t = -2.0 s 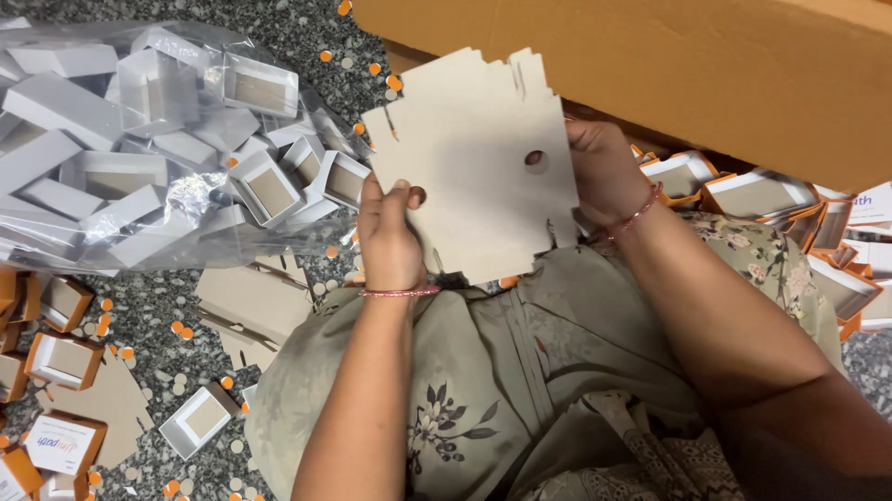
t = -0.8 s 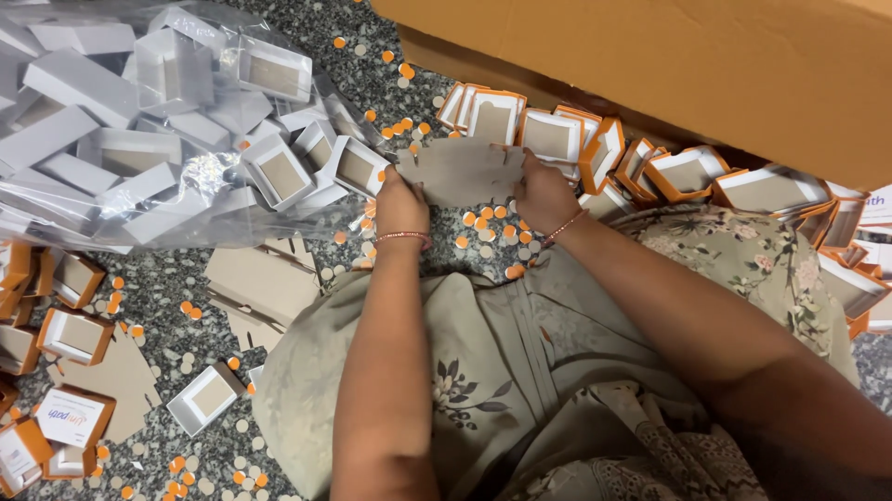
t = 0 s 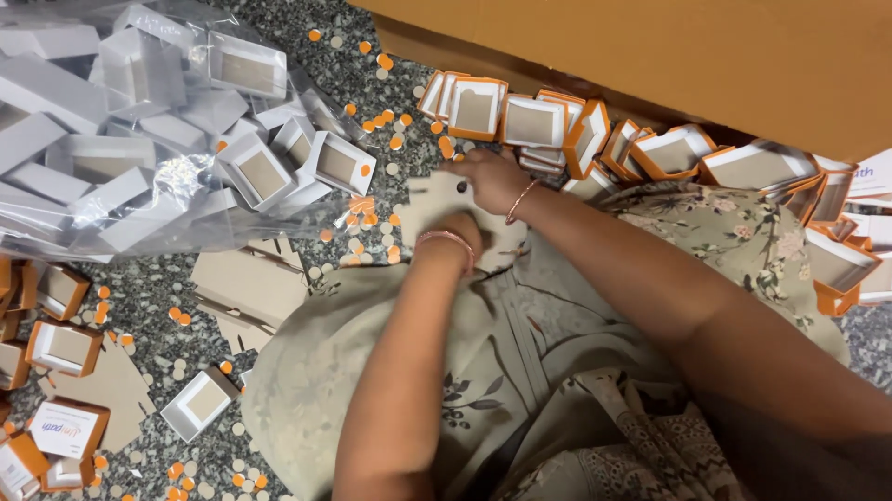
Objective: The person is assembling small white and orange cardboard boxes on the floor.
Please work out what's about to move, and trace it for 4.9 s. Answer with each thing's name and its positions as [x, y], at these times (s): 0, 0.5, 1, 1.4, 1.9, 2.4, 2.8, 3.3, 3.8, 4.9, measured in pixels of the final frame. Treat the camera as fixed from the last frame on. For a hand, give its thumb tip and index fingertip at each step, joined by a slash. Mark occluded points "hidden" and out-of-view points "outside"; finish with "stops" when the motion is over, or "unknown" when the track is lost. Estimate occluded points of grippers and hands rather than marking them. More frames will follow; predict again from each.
stack of flat cardboard box blanks: [460, 223] [483, 234] stops
white and orange folding cardboard box: hidden [465, 226] [466, 220] [463, 213] [503, 138] [496, 204] [497, 220] [491, 183] [482, 188] [492, 211]
left hand: [478, 245]/[469, 254] [440, 225]/[433, 189] [445, 203]/[440, 196] [449, 212]/[448, 209] [441, 188]/[435, 169] [483, 229]/[473, 149] [488, 229]/[479, 138] [448, 190]/[459, 130] [463, 224]/[467, 220] [473, 182]/[478, 154]
right hand: [476, 183]/[444, 169] [476, 204]/[460, 178] [487, 201]/[474, 200] [490, 207]/[487, 206] [554, 107]/[568, 41] [525, 141]/[549, 56] [516, 160]/[513, 144] [523, 147]/[540, 132] [508, 160]/[521, 110] [505, 163]/[508, 160]

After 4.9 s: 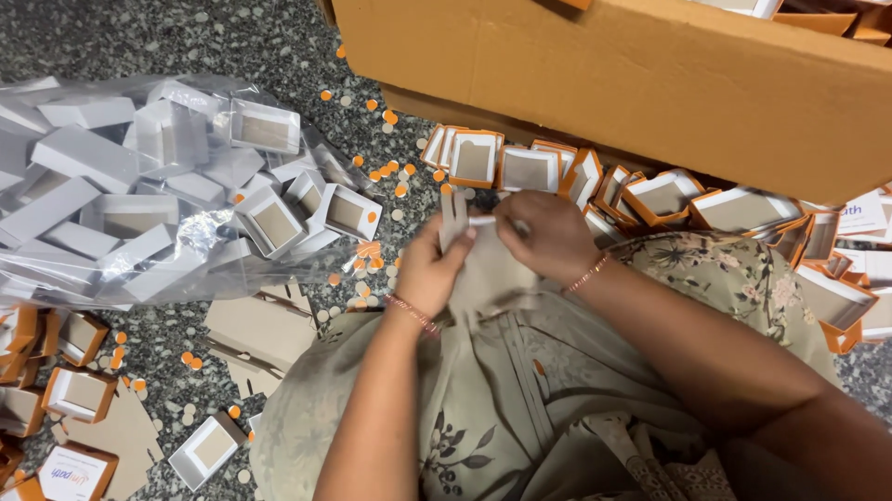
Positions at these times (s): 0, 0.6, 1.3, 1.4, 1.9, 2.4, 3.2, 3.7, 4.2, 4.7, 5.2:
white and orange folding cardboard box: [488, 264] [463, 251] [467, 251] [467, 252] [468, 253] [468, 255] [468, 265] [462, 257] [455, 233] [455, 250] [464, 255]
left hand: [470, 238]/[475, 211] [431, 237]/[420, 206] [441, 246]/[440, 237] [450, 251]/[441, 237] [454, 254]/[441, 241] [449, 246]/[438, 236] [436, 236]/[435, 236] [430, 235]/[434, 237] [427, 263]/[418, 252] [430, 246]/[426, 244] [433, 243]/[419, 217]
right hand: [500, 220]/[502, 217] [464, 246]/[454, 234] [479, 239]/[482, 231] [479, 239]/[482, 230] [481, 240]/[481, 233] [481, 239]/[481, 234] [474, 227]/[471, 226] [480, 239]/[474, 233] [485, 208]/[478, 200] [483, 238]/[476, 217] [473, 245]/[461, 223]

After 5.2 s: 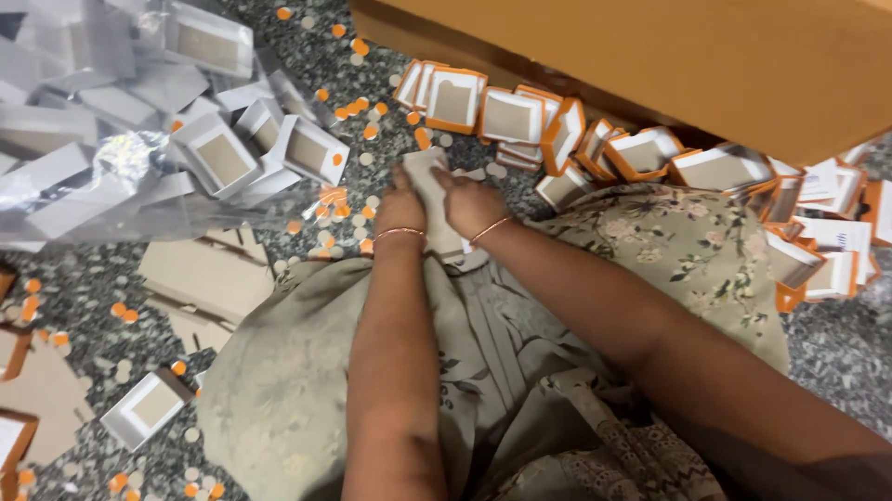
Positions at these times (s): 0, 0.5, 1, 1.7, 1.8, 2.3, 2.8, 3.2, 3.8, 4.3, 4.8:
white and orange folding cardboard box: [438, 206] [450, 221] [448, 221] [448, 223] [448, 224] [447, 229] [451, 229] [426, 132] [427, 136] [451, 143] [448, 143]
left hand: [405, 192]/[390, 163] [419, 199]/[424, 176] [423, 208]/[424, 187] [430, 200]/[433, 193] [420, 202]/[424, 185] [420, 210]/[415, 189] [422, 195]/[420, 198] [396, 173]/[359, 166] [401, 181]/[373, 163] [416, 188]/[397, 172] [400, 181]/[393, 155]
right hand: [449, 196]/[436, 171] [455, 191]/[444, 187] [452, 191]/[441, 189] [455, 194]/[449, 196] [456, 198]/[451, 195] [444, 195]/[445, 187] [458, 207]/[455, 207] [442, 186]/[432, 156] [439, 214]/[420, 181] [438, 207]/[433, 186] [436, 205]/[433, 203]

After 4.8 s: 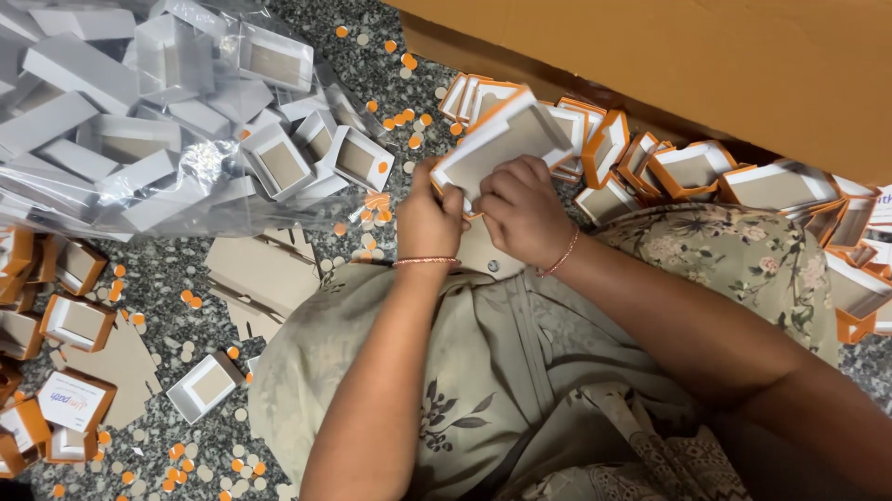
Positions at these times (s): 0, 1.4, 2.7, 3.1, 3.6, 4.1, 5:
white and orange folding cardboard box: [502, 152] [463, 158] [475, 181] [503, 201] [480, 228] [489, 232] [481, 234]
left hand: [453, 187]/[447, 162] [449, 191]/[457, 158] [450, 165]/[411, 130] [481, 199]/[483, 154] [458, 217]/[469, 187] [467, 222]/[464, 202] [460, 213]/[460, 200]
right hand: [486, 211]/[484, 209] [506, 206]/[496, 192] [493, 199]/[489, 164] [532, 172]/[516, 142] [496, 203]/[488, 198] stops

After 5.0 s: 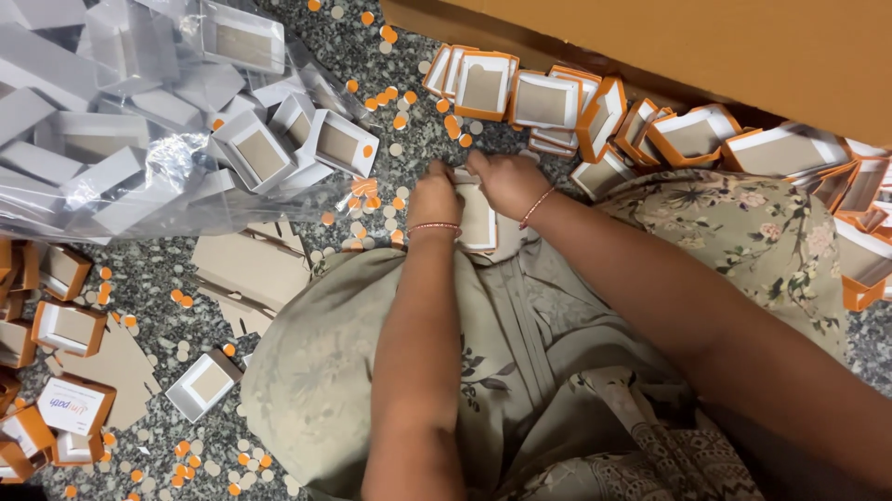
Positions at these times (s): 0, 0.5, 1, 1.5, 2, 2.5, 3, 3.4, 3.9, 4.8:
white and orange folding cardboard box: [474, 213] [483, 218] [466, 177] [472, 186] [468, 177] [460, 157] [455, 178] [456, 176] [475, 60] [407, 96]
left hand: [452, 193]/[451, 179] [456, 195]/[459, 185] [446, 193]/[434, 195] [450, 193]/[457, 209] [449, 202]/[450, 206] [459, 186]/[456, 178] [460, 210]/[442, 187] [487, 220]/[469, 193] [458, 182]/[430, 147] [461, 195]/[456, 188]
right hand: [482, 183]/[481, 179] [492, 194]/[489, 195] [473, 214]/[476, 193] [472, 226]/[483, 197] [478, 215]/[467, 208] [485, 201]/[482, 191] [488, 202]/[484, 183] [489, 201]/[485, 184] [535, 90]/[546, 47] [500, 193]/[506, 185]

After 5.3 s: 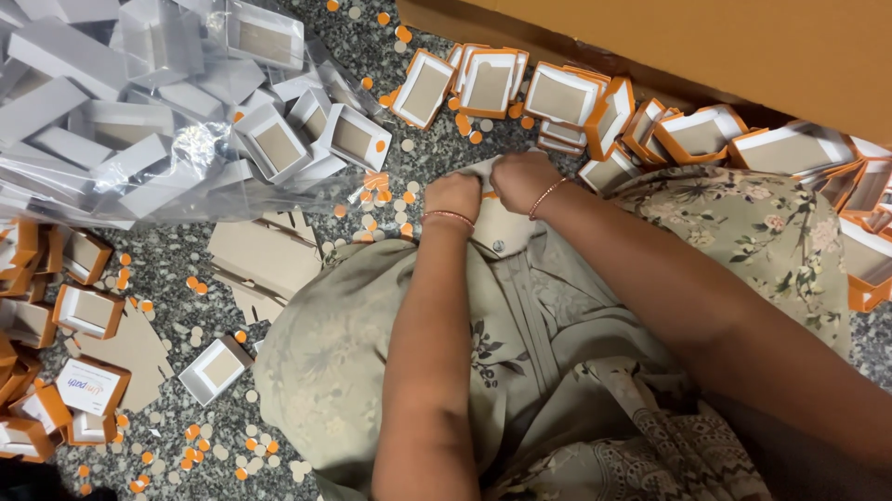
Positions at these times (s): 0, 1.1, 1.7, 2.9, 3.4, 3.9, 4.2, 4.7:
white and orange cardboard box blank: [486, 203] [519, 195] [519, 215] [501, 209] [504, 210] [494, 202] [499, 213] [501, 209]
left hand: [466, 189]/[467, 192] [508, 217]/[502, 149] [512, 218]/[520, 164] [464, 188]/[486, 162] [485, 181]/[471, 140] [466, 220]/[456, 169] [466, 192]/[462, 181] [479, 207]/[480, 206]
right hand: [506, 192]/[504, 191] [544, 149]/[557, 76] [532, 173]/[540, 162] [531, 162]/[510, 143] [515, 170]/[523, 164] [508, 191]/[496, 180] [513, 181]/[497, 163] [512, 187]/[510, 188]

